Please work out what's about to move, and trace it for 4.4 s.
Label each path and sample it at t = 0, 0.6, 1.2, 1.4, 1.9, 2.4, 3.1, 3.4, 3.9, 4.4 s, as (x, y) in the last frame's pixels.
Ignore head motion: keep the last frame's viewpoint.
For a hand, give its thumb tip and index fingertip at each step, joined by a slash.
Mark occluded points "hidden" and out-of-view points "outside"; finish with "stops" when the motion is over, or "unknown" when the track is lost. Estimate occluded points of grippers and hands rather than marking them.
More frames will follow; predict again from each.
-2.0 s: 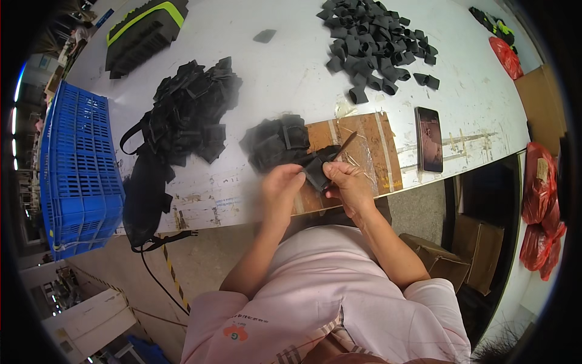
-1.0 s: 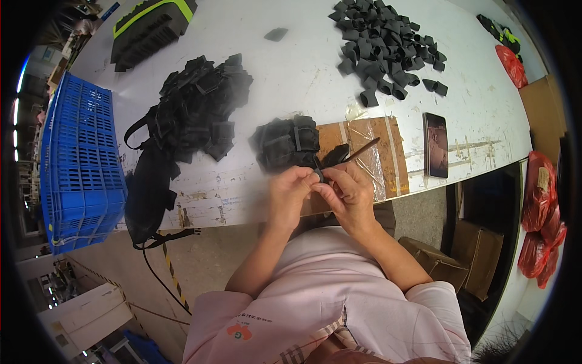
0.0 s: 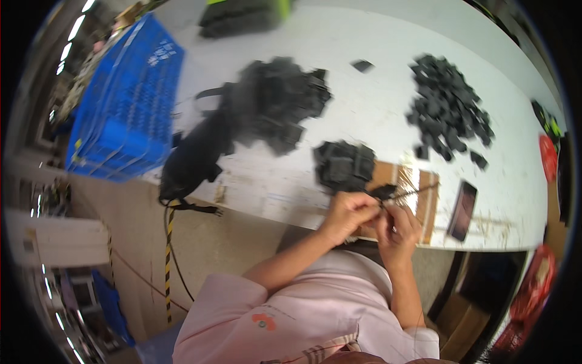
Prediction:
small black fabric sleeve: (382, 207) (384, 218) (380, 217) (382, 216) (379, 217) (381, 212) (405, 211) (416, 187) (423, 193) (408, 190)
left hand: (377, 207)/(378, 212) (378, 213)/(376, 215) (375, 209)/(375, 209) (376, 209)/(377, 210) (374, 209)/(374, 211) (375, 209)/(375, 207) (393, 201)/(396, 194) (404, 172)/(412, 168) (423, 190)/(428, 183) (394, 179)/(395, 176)
right hand: (385, 214)/(388, 203) (387, 211)/(385, 216) (384, 211)/(384, 215) (384, 212)/(383, 216) (385, 210)/(380, 215) (382, 217)/(387, 211) (420, 209)/(414, 215) (433, 176)/(423, 194) (409, 205)/(430, 184) (418, 195)/(423, 189)

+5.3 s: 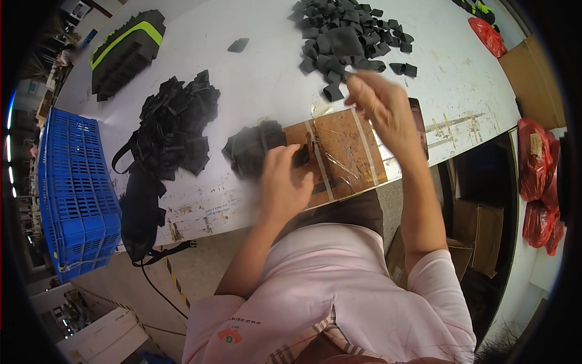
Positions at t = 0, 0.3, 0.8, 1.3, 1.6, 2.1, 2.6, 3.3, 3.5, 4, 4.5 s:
small black fabric sleeve: (301, 156) (305, 165) (313, 183) (304, 174) (300, 179) (300, 142) (307, 142) (298, 133) (311, 136) (289, 136) (299, 143)
left hand: (301, 168)/(297, 147) (292, 178)/(298, 172) (303, 192)/(302, 186) (296, 184)/(297, 180) (286, 177)/(288, 167) (274, 141)/(282, 123) (297, 141)/(296, 121) (290, 142)/(286, 132) (299, 142)/(299, 130) (259, 131)/(265, 118) (290, 144)/(291, 130)
right hand: (352, 79)/(350, 88) (323, 172)/(322, 182) (314, 171)/(312, 164) (308, 186)/(309, 177) (315, 171)/(314, 163) (310, 108)/(312, 138) (307, 120)/(311, 139) (302, 149)/(315, 136) (313, 145)/(319, 138) (302, 151)/(307, 131) (318, 155)/(319, 144)

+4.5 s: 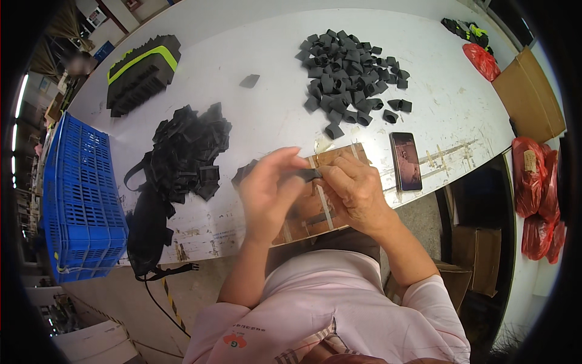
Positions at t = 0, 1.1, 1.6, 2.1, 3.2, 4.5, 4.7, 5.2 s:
small black fabric sleeve: hidden (297, 207) (305, 204) (303, 202) (311, 176) (307, 166) (359, 90) hidden
left hand: (299, 176)/(300, 163) (284, 202)/(283, 200) (298, 206)/(298, 206) (300, 209)/(300, 209) (299, 175)/(294, 155) (296, 173)/(292, 164) (290, 186)/(278, 170) (269, 177)/(265, 174)
right hand: (322, 186)/(324, 176) (302, 216)/(312, 217) (313, 220)/(320, 216) (312, 210)/(312, 203) (319, 164)/(320, 180) (318, 172)/(327, 174) (352, 127)/(343, 133) (306, 200)/(306, 215)

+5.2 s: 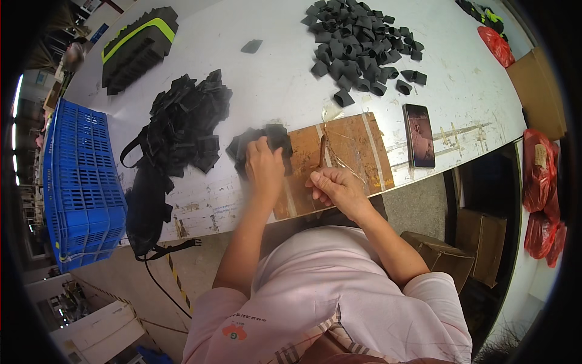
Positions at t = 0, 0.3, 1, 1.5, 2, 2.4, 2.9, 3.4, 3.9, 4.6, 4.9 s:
small black fabric sleeve: hidden (290, 157) (318, 186) (311, 170) (318, 163) (317, 150) (304, 143) (308, 150) (305, 151) (319, 134) hidden
left hand: (272, 148)/(268, 145) (276, 153)/(278, 151) (305, 186)/(307, 185) (300, 179)/(297, 174) (302, 158)/(297, 147) (302, 145)/(301, 128) (271, 136)/(278, 132) (285, 146)/(286, 142) (276, 148)/(282, 144) (285, 142)/(281, 134) (275, 158)/(268, 150)
right hand: (313, 174)/(312, 190) (311, 176)/(309, 191) (318, 172)/(313, 177) (317, 183)/(317, 177) (331, 150)/(331, 166) (324, 133)/(323, 148) (315, 155)/(327, 133) (329, 155)/(331, 145) (332, 147)/(329, 136) (334, 130)/(337, 118) (353, 138)/(348, 139)

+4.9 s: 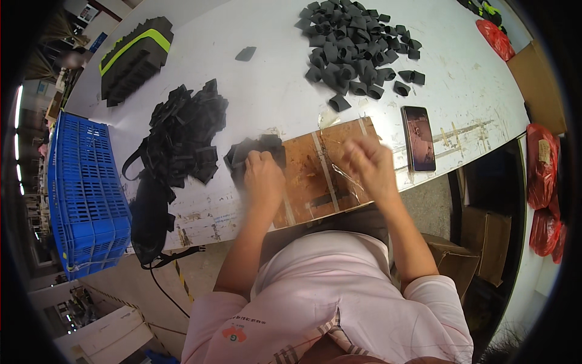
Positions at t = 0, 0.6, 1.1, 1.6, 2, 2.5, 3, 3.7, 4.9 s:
small black fabric sleeve: hidden (287, 185) (295, 183) (308, 185) (311, 170) (315, 160) (291, 154) (306, 159) hidden
left hand: (274, 165)/(267, 158) (267, 180)/(274, 177) (288, 191)/(287, 192) (297, 188)/(293, 181) (293, 164)/(293, 152) (295, 155)/(287, 125) (261, 156)/(267, 146) (304, 154)/(302, 149) (242, 160)/(238, 158)
right hand: (348, 145)/(344, 146) (291, 170)/(285, 182) (299, 189)/(306, 181) (321, 182)/(321, 176) (324, 155)/(325, 177) (325, 139)/(328, 140) (311, 165)/(317, 151) (321, 163)/(321, 160) (355, 129)/(346, 134)

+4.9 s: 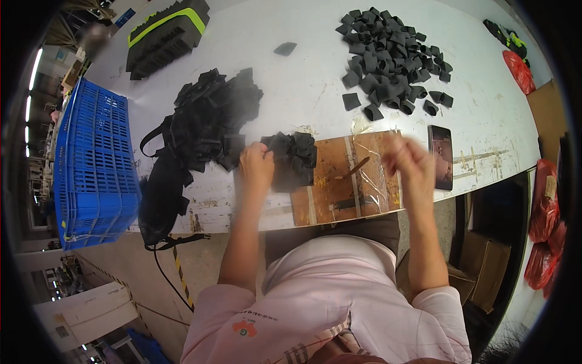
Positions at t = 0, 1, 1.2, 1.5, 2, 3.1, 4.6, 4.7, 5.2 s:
small black fabric sleeve: (267, 146) (307, 189) (305, 194) (318, 189) (337, 198) (352, 164) (338, 162) (341, 167) (361, 169)
left hand: (268, 154)/(264, 151) (290, 187)/(293, 186) (300, 189)/(300, 190) (313, 197)/(311, 192) (328, 193)/(326, 183) (328, 145)/(333, 132) (308, 157)/(314, 153) (315, 164)/(317, 159) (359, 168)/(356, 160)
right hand: (395, 141)/(383, 144) (309, 181)/(306, 183) (312, 190)/(320, 182) (322, 197)/(324, 187) (354, 194)/(348, 199) (354, 141)/(356, 160) (361, 175)/(367, 155) (365, 176)/(368, 157) (370, 180)/(369, 163)

